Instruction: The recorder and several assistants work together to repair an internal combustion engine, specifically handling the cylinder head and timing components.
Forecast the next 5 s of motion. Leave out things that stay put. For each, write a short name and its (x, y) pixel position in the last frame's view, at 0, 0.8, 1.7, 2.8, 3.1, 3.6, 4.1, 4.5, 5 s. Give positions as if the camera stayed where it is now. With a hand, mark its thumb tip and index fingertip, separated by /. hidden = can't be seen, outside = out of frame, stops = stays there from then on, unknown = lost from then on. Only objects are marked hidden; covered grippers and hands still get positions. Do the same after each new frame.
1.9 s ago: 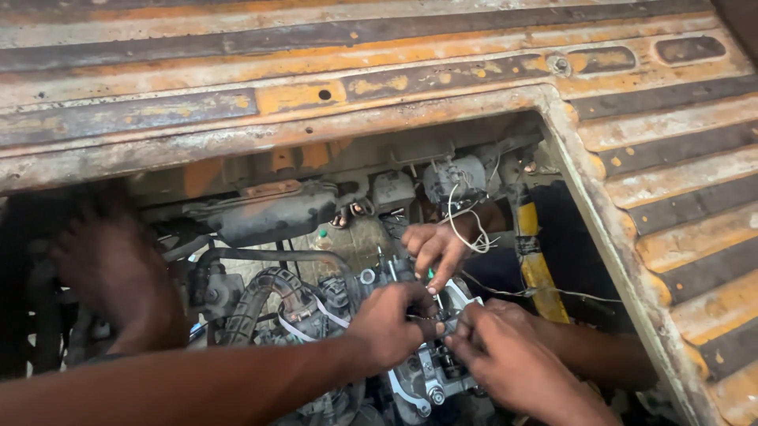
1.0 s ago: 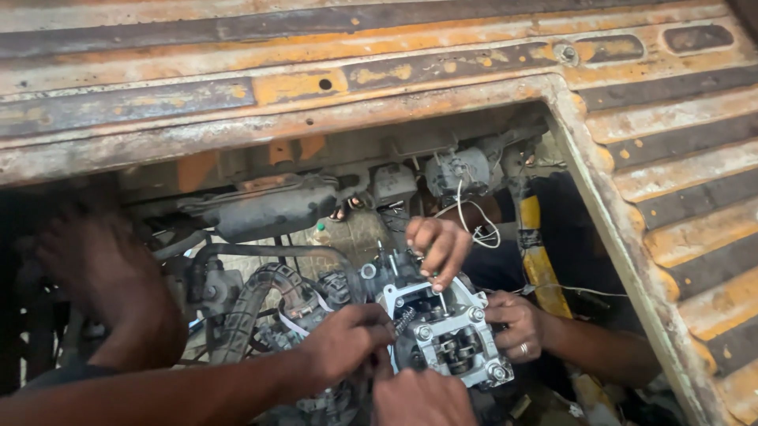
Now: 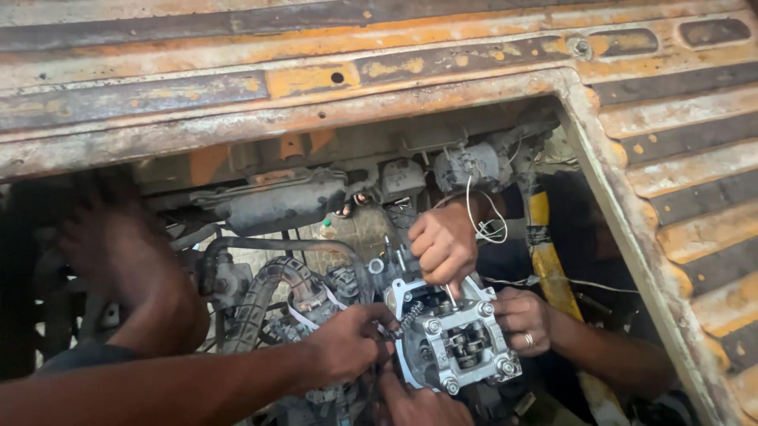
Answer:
metal timing chain: (410, 317) (408, 316) (404, 323) (455, 289) (462, 284) stops
left hand: (388, 351)/(394, 336) (380, 354)/(391, 338) (395, 364)/(395, 332) (446, 307)/(448, 302) (465, 305)/(454, 289) (459, 294)/(450, 285) (461, 290)/(452, 281) (455, 293)/(452, 281) (455, 294)/(451, 279)
right hand: (382, 411)/(385, 359) (383, 414)/(382, 365) (383, 398)/(392, 378) (527, 286)/(513, 301) (517, 288)/(526, 314) (505, 295)/(502, 308) (484, 333)/(496, 331) (452, 363)/(464, 365) (482, 278)/(475, 277)

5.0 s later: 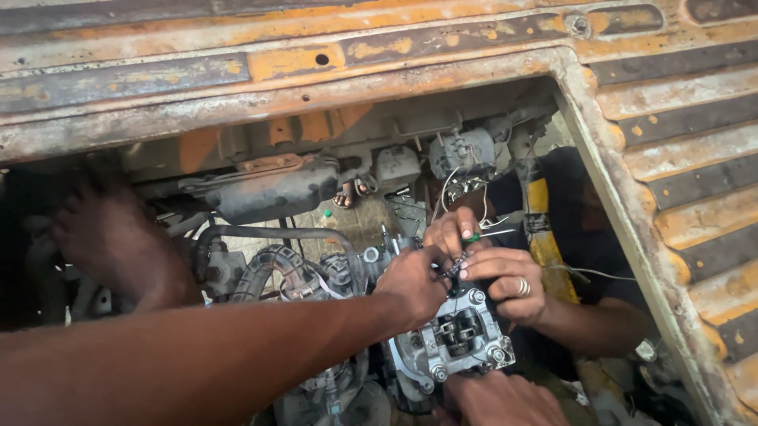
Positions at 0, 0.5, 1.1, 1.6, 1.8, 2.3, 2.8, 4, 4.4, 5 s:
right hand: (479, 270)/(472, 269) (482, 307)/(483, 296) (482, 299)/(475, 289) (466, 241)/(466, 249) (464, 243)/(466, 250) (469, 287)/(461, 290) (487, 312)/(489, 297) (586, 357)/(594, 352) (506, 281)/(509, 289) (473, 279)/(471, 267)

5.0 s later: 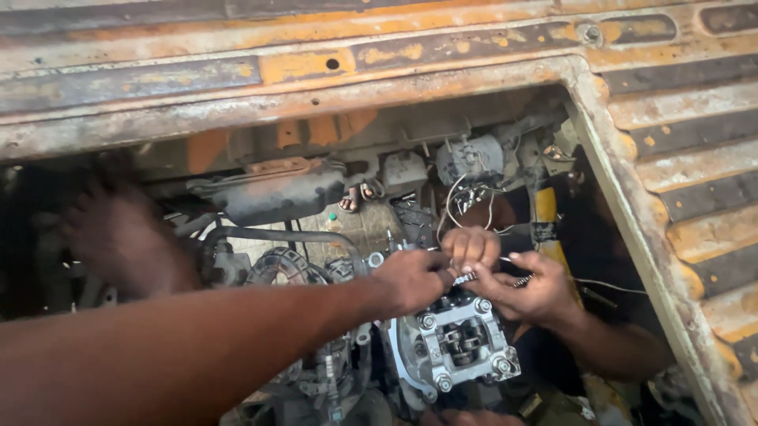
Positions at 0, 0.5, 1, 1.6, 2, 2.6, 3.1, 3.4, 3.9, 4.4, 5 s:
left hand: (456, 274)/(449, 269) (454, 274)/(447, 269) (429, 304)/(433, 268) (441, 307)/(436, 290) (440, 305)/(429, 294) (432, 307)/(433, 290) (443, 324)/(438, 286) (442, 332)/(438, 289) (446, 330)/(435, 284) (444, 330)/(435, 287) (431, 318)/(439, 290)
right hand: (480, 284)/(478, 271) (502, 257)/(494, 258) (486, 267)/(478, 278) (483, 276)/(477, 285) (484, 271)/(482, 284) (478, 280)/(481, 283) stops

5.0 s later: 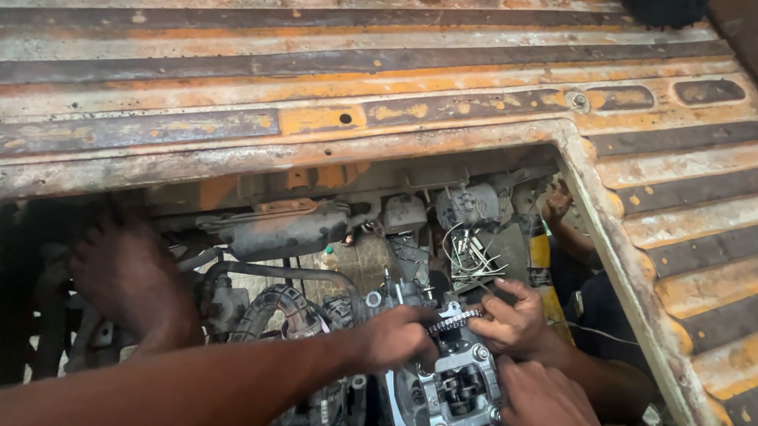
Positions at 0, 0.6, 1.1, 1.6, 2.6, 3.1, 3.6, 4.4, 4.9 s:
left hand: (430, 360)/(437, 330) (431, 361)/(439, 333) (432, 365)/(439, 329) (430, 365)/(437, 325) (456, 387)/(435, 314) (458, 385)/(434, 316) (471, 390)/(434, 322) (475, 381)/(434, 314) (448, 371)/(437, 320)
right hand: (471, 324)/(478, 324) (471, 324)/(478, 323) (470, 322)/(480, 325) (471, 319)/(480, 323) (463, 397)/(506, 385) (464, 402)/(504, 376) (461, 403)/(504, 377) (467, 404)/(505, 382) (513, 398)/(506, 365)

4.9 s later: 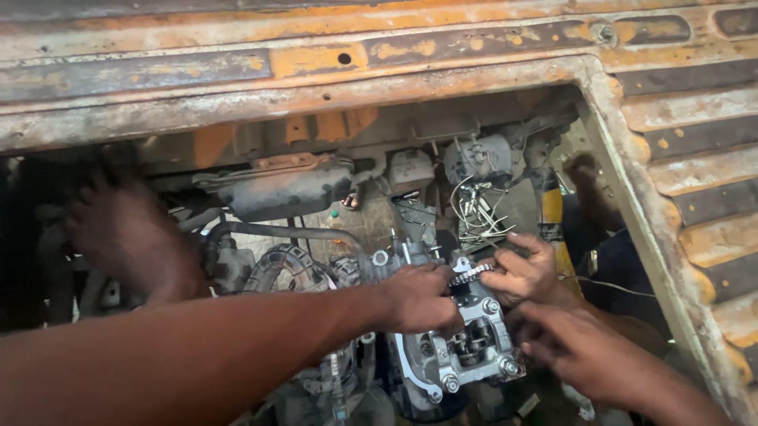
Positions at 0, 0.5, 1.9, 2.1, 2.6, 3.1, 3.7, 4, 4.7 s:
metal timing chain: (469, 275) (469, 278) (477, 278) (480, 277) (487, 263) (498, 266) (484, 276) (477, 273) (455, 268)
left hand: (454, 325)/(442, 276) (449, 321)/(444, 277) (432, 319)/(449, 283) (433, 320)/(449, 283) (426, 310)/(441, 280) (425, 314)/(448, 277) (432, 321)/(441, 285) (432, 321)/(437, 289) (416, 322)/(421, 277)
right hand: (520, 350)/(513, 319) (514, 335)/(491, 306) (496, 269)/(494, 277) (502, 269)/(496, 270) (491, 254)/(491, 269) (482, 273)/(486, 276) (479, 234)/(477, 239) (482, 219)/(474, 225) (464, 302)/(470, 315)

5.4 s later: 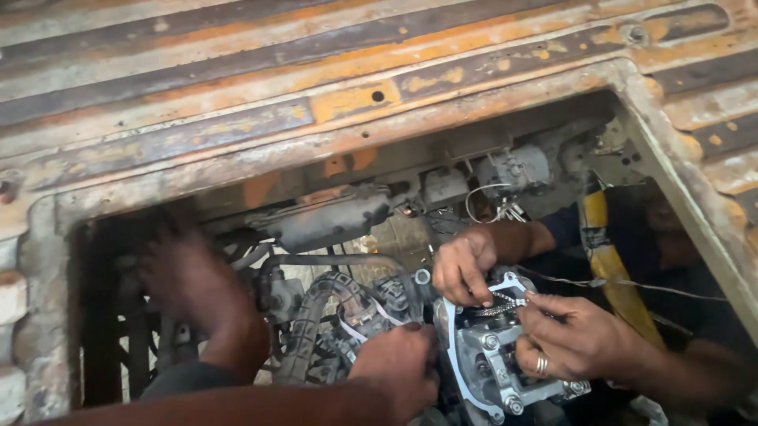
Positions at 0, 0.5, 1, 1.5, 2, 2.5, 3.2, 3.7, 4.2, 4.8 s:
left hand: (429, 378)/(425, 359) (427, 377)/(439, 318) (419, 386)/(464, 318) (411, 393)/(447, 327) (412, 408)/(433, 322) (414, 378)/(423, 323) (402, 408)/(416, 335) (399, 408)/(415, 338) (405, 398)/(421, 339) (391, 414)/(411, 353)
right hand: (525, 322)/(533, 339) (516, 338)/(529, 334) (473, 277)/(476, 292) (529, 347)/(521, 344) (482, 284)/(482, 296) (493, 315)/(493, 327) (516, 329)/(511, 316) (494, 308)/(514, 312) (477, 301)/(474, 308) (466, 302)/(464, 314)

